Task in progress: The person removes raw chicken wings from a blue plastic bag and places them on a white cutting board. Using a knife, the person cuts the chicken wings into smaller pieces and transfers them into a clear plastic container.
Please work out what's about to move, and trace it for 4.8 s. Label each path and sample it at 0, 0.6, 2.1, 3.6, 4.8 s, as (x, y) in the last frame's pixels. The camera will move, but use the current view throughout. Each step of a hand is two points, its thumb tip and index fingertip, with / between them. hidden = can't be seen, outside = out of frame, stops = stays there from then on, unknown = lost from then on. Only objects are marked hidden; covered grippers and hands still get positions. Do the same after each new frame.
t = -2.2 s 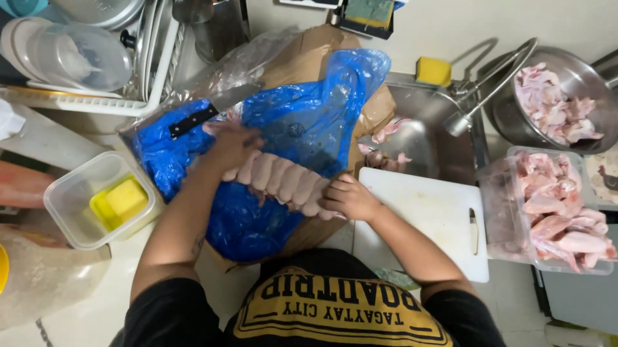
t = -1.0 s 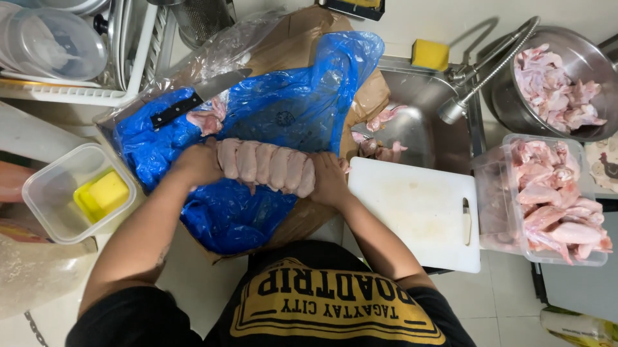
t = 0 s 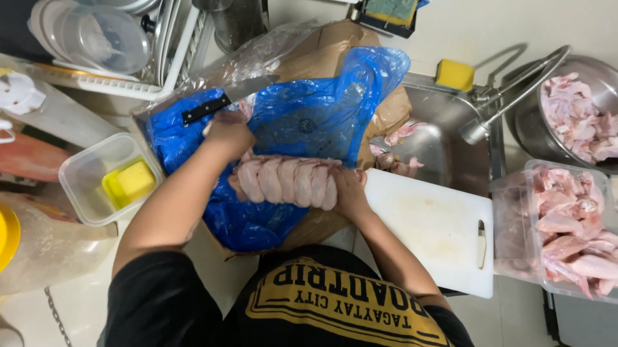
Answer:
frozen block of raw chicken wings: (287, 182) (284, 184) (287, 180) (292, 171) (286, 171)
raw chicken wing with red tip: (220, 122) (206, 120) (210, 126) stops
raw chicken wing with long pointed tip: hidden hidden (361, 167) (308, 115) (273, 133)
left hand: (246, 140)/(250, 142) (224, 144)/(226, 124) (266, 199)/(252, 164) (265, 176)/(255, 159) (274, 146)/(258, 154)
right hand: (327, 197)/(330, 169) (327, 202)/(323, 172) (329, 176)/(323, 162) (307, 130)/(313, 102) (302, 192)/(298, 150)

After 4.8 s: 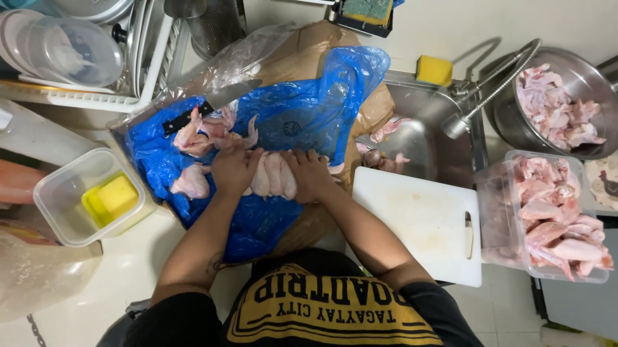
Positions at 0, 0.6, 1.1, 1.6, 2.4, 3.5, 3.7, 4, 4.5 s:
frozen block of raw chicken wings: (275, 174) (276, 163) (284, 185) (282, 186) (274, 187) (275, 189) (274, 188) (274, 187) (265, 188)
folded pink raw chicken wing: (241, 164) (206, 179) (212, 159) stops
left hand: (261, 149)/(246, 159) (219, 169)/(199, 179) (279, 208)/(273, 169) (266, 209)/(271, 164) (248, 210)/(243, 167) (268, 159)/(254, 170) (269, 160)/(253, 173) (262, 165)/(245, 180) (253, 171)/(251, 167)
right hand: (293, 195)/(286, 153) (299, 185)/(292, 142) (300, 203)/(310, 156) (304, 188)/(305, 161) (300, 213)/(297, 166) (286, 211)/(287, 166) (289, 209)/(288, 166) (290, 208)/(286, 163) (282, 212)/(283, 164)

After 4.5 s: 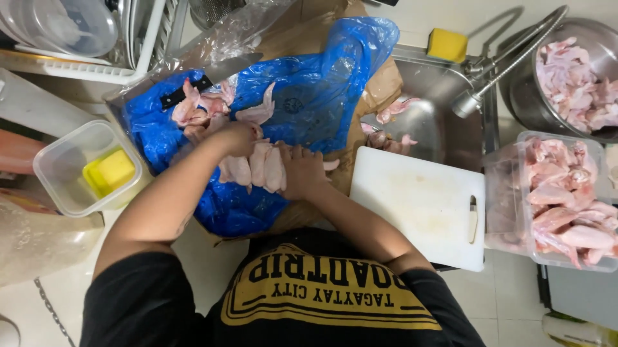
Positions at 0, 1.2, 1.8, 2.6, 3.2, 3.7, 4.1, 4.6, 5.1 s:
frozen block of raw chicken wings: (263, 167) (273, 170) (274, 159) (278, 159) (276, 148) (273, 144) (268, 143) (274, 171) (276, 161)
left hand: (252, 149)/(250, 146) (251, 171)/(251, 164) (251, 188)/(260, 151) (273, 188)/(262, 166) (259, 159)/(258, 135) (269, 139)/(255, 133) (266, 138)/(253, 131) (269, 153)/(254, 163) (252, 151)/(249, 138)
right hand: (279, 191)/(281, 143) (289, 189)/(273, 141) (298, 179)/(278, 141) (305, 178)/(283, 140) (299, 153)/(301, 122) (292, 125)/(300, 120) (278, 121)/(302, 121) (282, 137)/(308, 149) (300, 125)/(306, 129)

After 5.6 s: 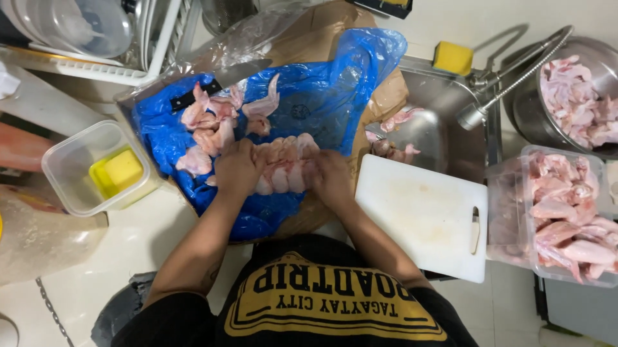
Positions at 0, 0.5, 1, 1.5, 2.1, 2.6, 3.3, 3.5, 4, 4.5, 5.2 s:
frozen block of raw chicken wings: (282, 166) (276, 163) (276, 162) (276, 158) (278, 156) (273, 164) (273, 157) (274, 170) (266, 174) (268, 152) (251, 156)
plump raw chicken wing: hidden hidden (308, 157) (310, 154) (344, 153) (254, 117) stops
left hand: (266, 152)/(250, 152) (251, 139)/(247, 139) (250, 136)/(246, 137) (252, 122)/(249, 126) (250, 133)/(248, 132) (252, 168)/(241, 146) (250, 187)/(238, 126) (247, 176)/(240, 144) (235, 197)/(265, 182) (235, 175)/(240, 147) (229, 142)/(234, 132)
right hand: (312, 166)/(310, 160) (300, 161)/(300, 159) (299, 166)/(300, 164) (303, 164)/(301, 159) (357, 139)/(359, 138) (294, 123)/(297, 105) (300, 183)/(300, 133) (302, 169)/(300, 143) (285, 143)/(286, 136) (296, 124)/(300, 121) (262, 165)/(266, 133)

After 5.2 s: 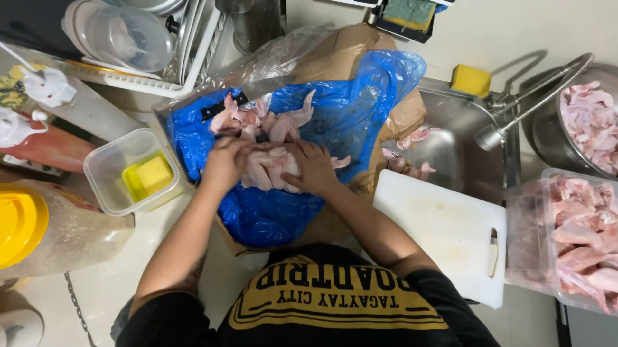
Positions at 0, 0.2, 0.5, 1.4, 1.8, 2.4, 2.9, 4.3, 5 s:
frozen block of raw chicken wings: (270, 167) (281, 167) (279, 171) (264, 173) (269, 166) (274, 177) (284, 176) (295, 177) (289, 175)
pink raw chicken wing: hidden hidden hidden (243, 186) (243, 202) (260, 131) (260, 131) (260, 131) hidden
pink raw chicken wing: hidden hidden hidden hidden hidden hidden hidden (267, 181) (260, 131)
left hand: (250, 153)/(255, 144) (271, 168)/(273, 147) (277, 173)/(274, 152) (274, 219)/(269, 216) (235, 188)/(227, 197) (254, 174)/(248, 164) (256, 147)/(253, 162) (257, 188)/(265, 177) (292, 181)/(282, 142)
right hand: (280, 176)/(285, 146) (279, 189)/(286, 148) (296, 189)/(284, 149) (283, 179)/(271, 149) (296, 181)/(273, 141) (299, 192)/(280, 154) (304, 196)/(295, 152) (308, 196)/(307, 155) (292, 197)/(288, 152)

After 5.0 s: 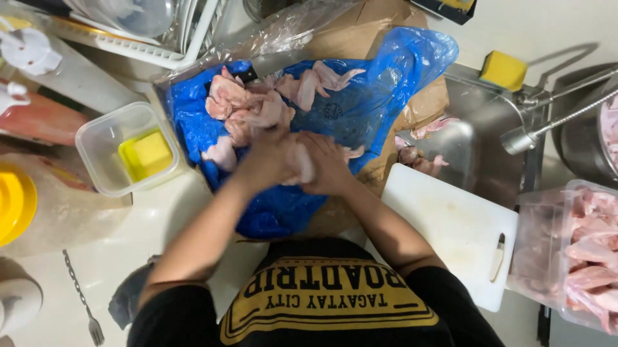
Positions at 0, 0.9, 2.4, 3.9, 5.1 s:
frozen block of raw chicken wings: (297, 162) (304, 160) (282, 161) (278, 161) (257, 158)
slender raw chicken wing: hidden hidden (279, 104) (315, 85) (319, 128)
left hand: (300, 170)/(292, 126) (298, 147)/(285, 137) (304, 177)/(300, 175) (311, 183)/(304, 176) (244, 120)/(238, 135)
right hand: (298, 185)/(298, 137) (326, 161)/(337, 140) (272, 134)/(268, 114) (315, 93)/(314, 83) (290, 196)/(285, 133)

